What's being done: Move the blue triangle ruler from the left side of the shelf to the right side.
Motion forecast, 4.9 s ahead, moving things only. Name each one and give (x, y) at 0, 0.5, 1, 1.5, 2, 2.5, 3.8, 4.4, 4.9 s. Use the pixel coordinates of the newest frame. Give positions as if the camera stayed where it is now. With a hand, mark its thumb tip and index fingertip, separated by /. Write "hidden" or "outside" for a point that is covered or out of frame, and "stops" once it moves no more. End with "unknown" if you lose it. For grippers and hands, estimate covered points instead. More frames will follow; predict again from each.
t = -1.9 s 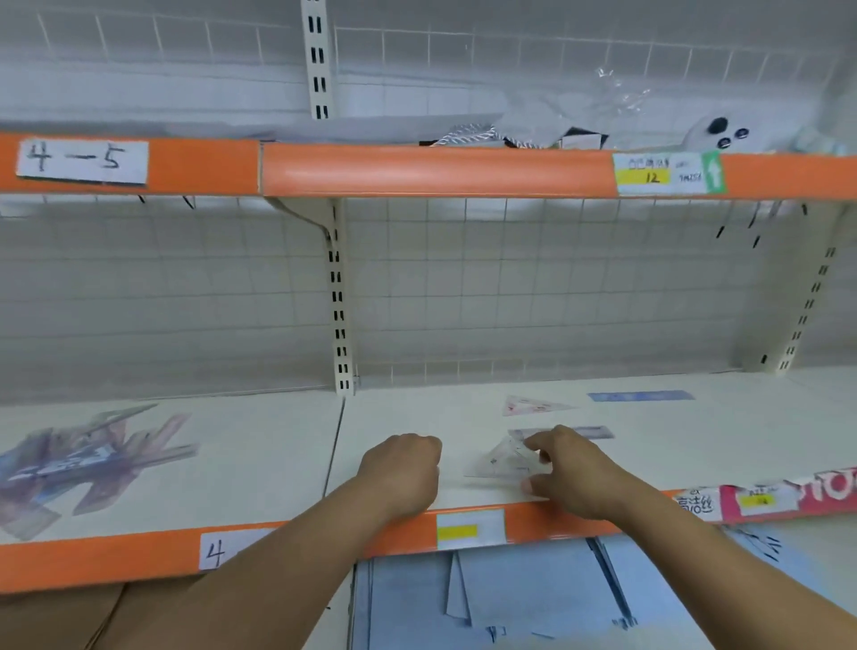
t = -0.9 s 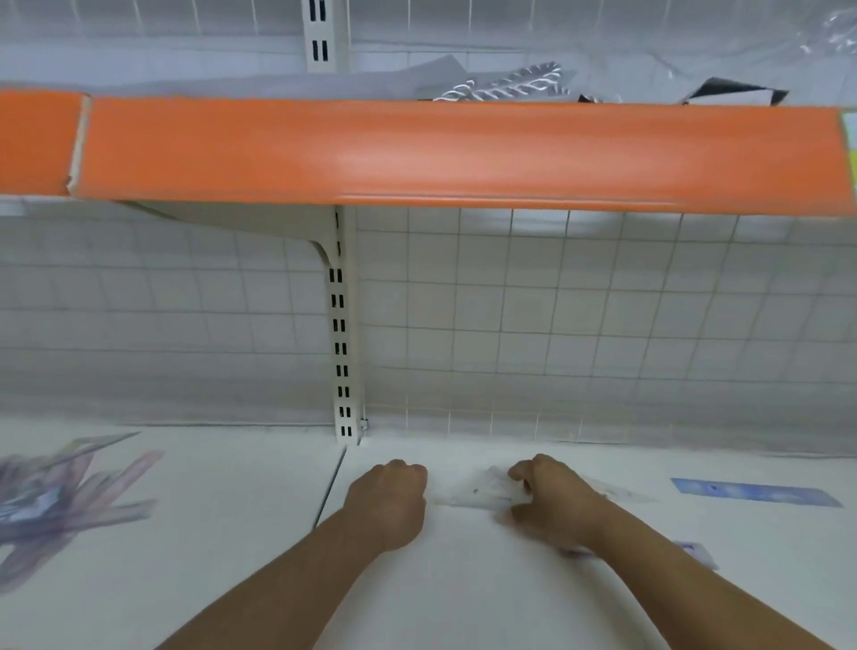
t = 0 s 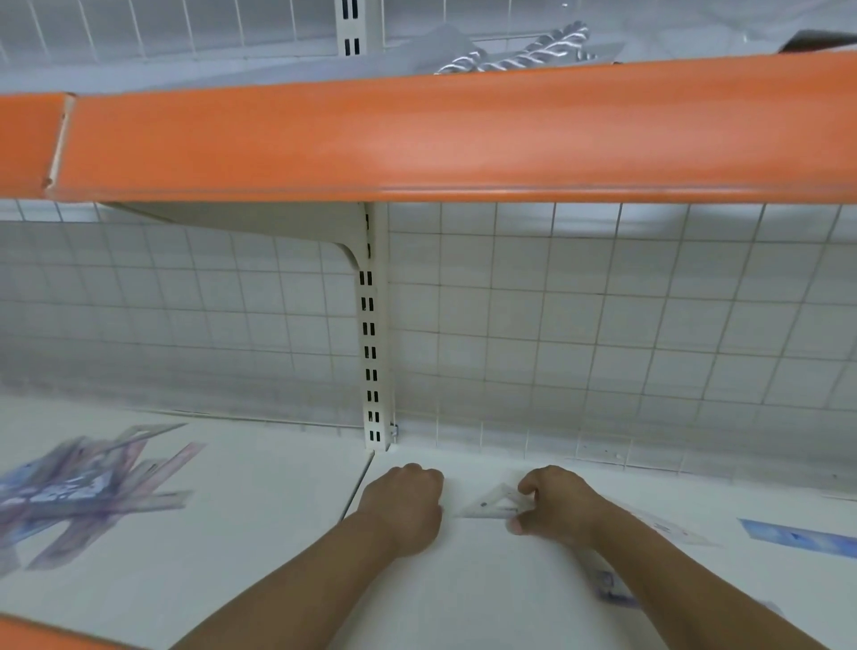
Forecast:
left hand: (435, 494)/(430, 485) (429, 496)/(424, 487) (392, 501)/(389, 493) (192, 559)/(194, 545) outside outside (9, 419)/outside (8, 445)/(28, 410) outside/(14, 439)
right hand: (508, 519)/(524, 498) (506, 508)/(514, 481) (457, 501)/(462, 482) (284, 537)/(292, 517) (73, 521)/(77, 513) (49, 499)/(58, 490) (81, 410)/(112, 391) (42, 433)/(63, 404) (44, 449)/(65, 428)

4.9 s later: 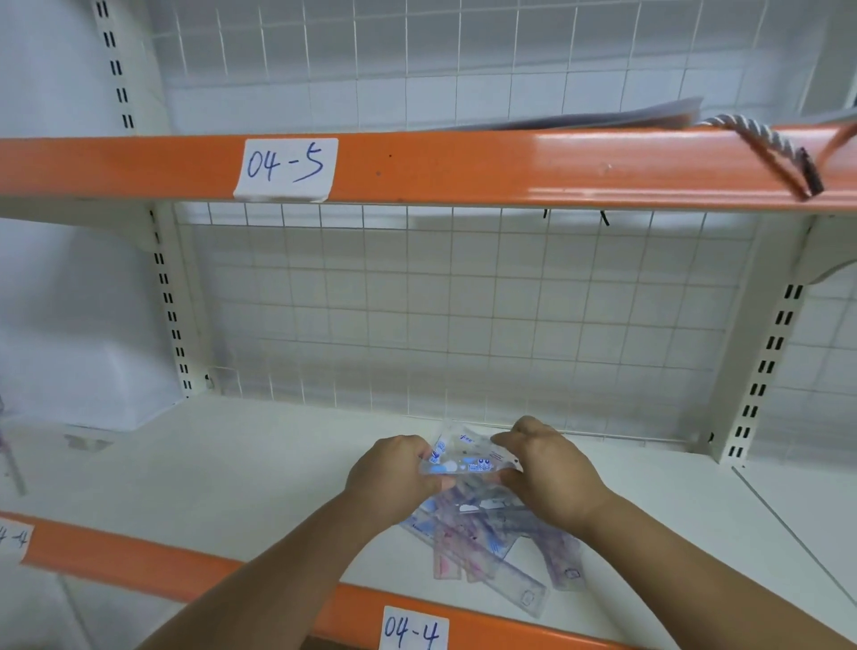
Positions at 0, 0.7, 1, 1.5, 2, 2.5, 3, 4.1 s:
blue patterned triangle ruler: (466, 456) (496, 493) (532, 517) (747, 577) outside outside outside outside
left hand: (447, 471)/(428, 451) (426, 503)/(435, 477) (449, 516)/(462, 499) (625, 565)/(611, 530) outside outside outside outside
right hand: (497, 462)/(490, 440) (550, 501)/(537, 480) (580, 525)/(566, 494) (777, 577)/(744, 518) outside outside outside outside

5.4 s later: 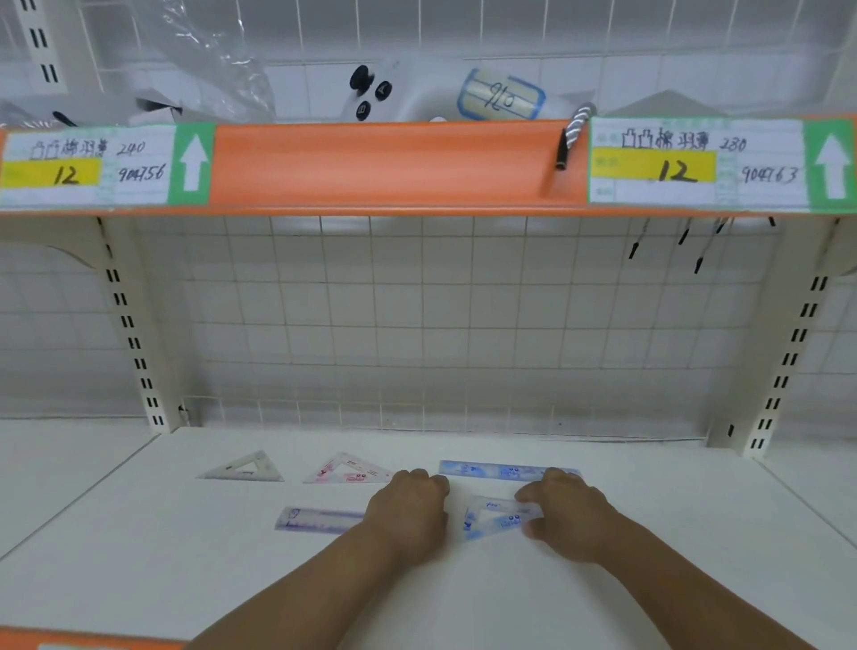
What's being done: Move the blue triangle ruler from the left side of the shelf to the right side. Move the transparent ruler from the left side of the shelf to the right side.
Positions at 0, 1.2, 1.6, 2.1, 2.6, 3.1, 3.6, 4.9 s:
blue patterned triangle ruler: (494, 517) (483, 517) (477, 526) (469, 538) hidden hidden hidden hidden
left hand: (442, 501)/(443, 481) (422, 503)/(417, 499) (353, 528)/(356, 529) (162, 577)/(158, 579) outside outside outside outside
right hand: (517, 514)/(506, 495) (506, 498)/(516, 503) (432, 526)/(458, 537) (238, 565)/(273, 566) outside outside outside outside

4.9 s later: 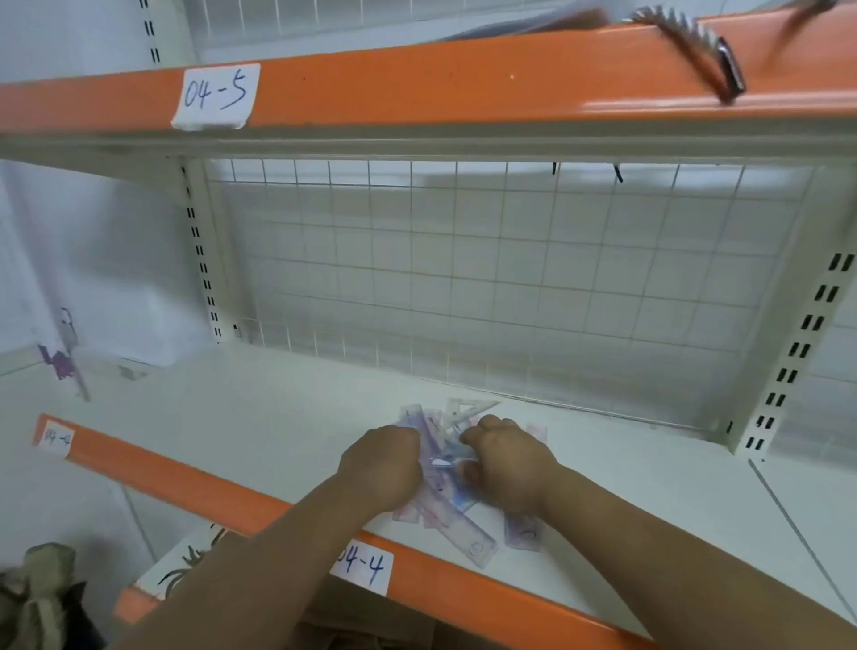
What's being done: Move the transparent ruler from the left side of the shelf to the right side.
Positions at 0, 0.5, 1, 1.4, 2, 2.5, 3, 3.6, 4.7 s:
blue patterned triangle ruler: (451, 456) (430, 454) (449, 413) (459, 427) (475, 441) (509, 452) (580, 474) (808, 553) outside
left hand: (405, 457)/(408, 456) (383, 445)/(388, 429) (443, 443)/(424, 414) (438, 449)/(441, 394) (427, 470)/(431, 394) (437, 454)/(448, 439) (493, 459)/(503, 445) (675, 511)/(674, 493) outside
right hand: (461, 459)/(464, 443) (456, 454)/(457, 466) (469, 399)/(473, 392) (490, 466)/(489, 433) (505, 442)/(509, 431) (536, 459)/(537, 434) (606, 483)/(601, 456) (850, 568)/(828, 530) outside

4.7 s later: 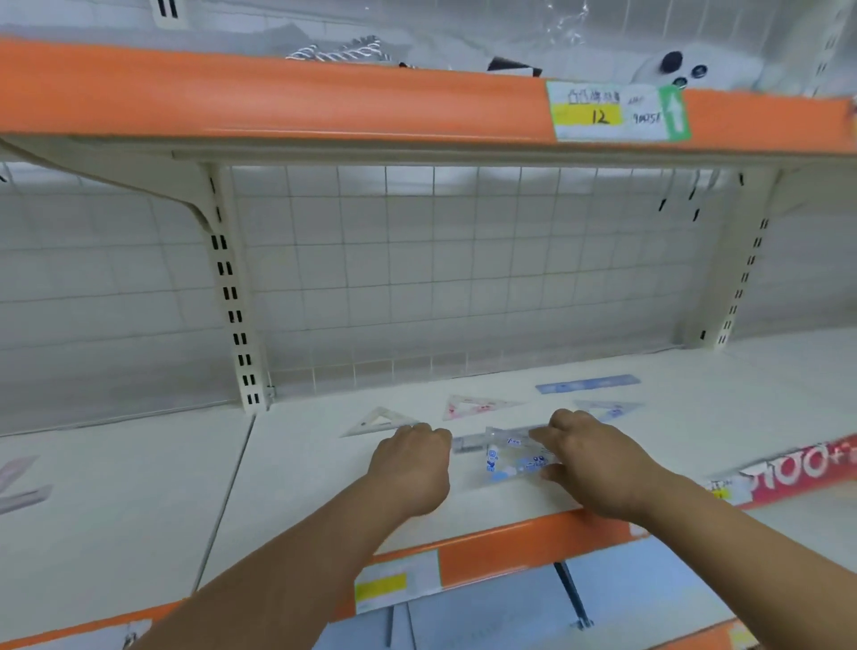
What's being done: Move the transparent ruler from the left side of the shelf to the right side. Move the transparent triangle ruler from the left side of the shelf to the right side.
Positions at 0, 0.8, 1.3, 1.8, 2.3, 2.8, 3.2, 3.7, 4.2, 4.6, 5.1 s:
blue patterned triangle ruler: (513, 454) (587, 383) (623, 394) (620, 400) (615, 404) (615, 405) (619, 403) (632, 405) (648, 409) hidden hidden
left hand: (434, 453)/(441, 441) (516, 384)/(518, 378) (547, 398)/(539, 388) (543, 404)/(530, 393) (542, 407)/(530, 394) (545, 408)/(531, 394) (546, 409)/(530, 394) (526, 416)/(511, 406) (382, 511)/(371, 498) outside outside
right hand: (534, 457)/(525, 431) (601, 386)/(589, 376) (622, 394)/(610, 387) (613, 406)/(607, 401) (613, 405)/(601, 401) (616, 404)/(607, 401) (616, 401)/(607, 396) (576, 398)/(611, 399) (438, 467)/(444, 462) (193, 626)/(213, 608) outside

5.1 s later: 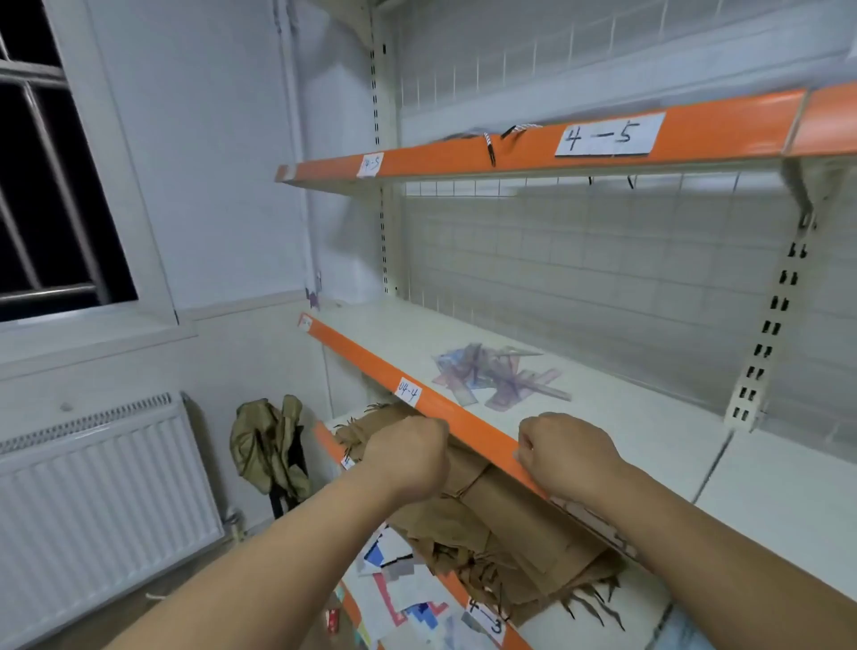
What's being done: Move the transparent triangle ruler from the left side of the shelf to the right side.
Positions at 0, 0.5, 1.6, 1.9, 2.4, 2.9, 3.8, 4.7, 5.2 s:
transparent straight ruler: hidden hidden (509, 358) (499, 352) (495, 348) (489, 358) (501, 334) (497, 334) (495, 343)
left hand: (430, 443)/(430, 457) (439, 377)/(440, 376) (452, 358)/(456, 360) (455, 357)/(461, 356) (452, 356)/(457, 357) (468, 351)/(469, 347) (472, 334)/(476, 338) (461, 340)/(473, 320) (466, 340)/(479, 327)
right hand: (518, 441)/(530, 446) (524, 385)/(517, 387) (539, 371)/(535, 365) (504, 353)/(513, 357) (510, 357)/(509, 353) (501, 362)/(499, 341) (520, 332)/(539, 314) (535, 345)/(525, 323) (522, 373)/(523, 340)

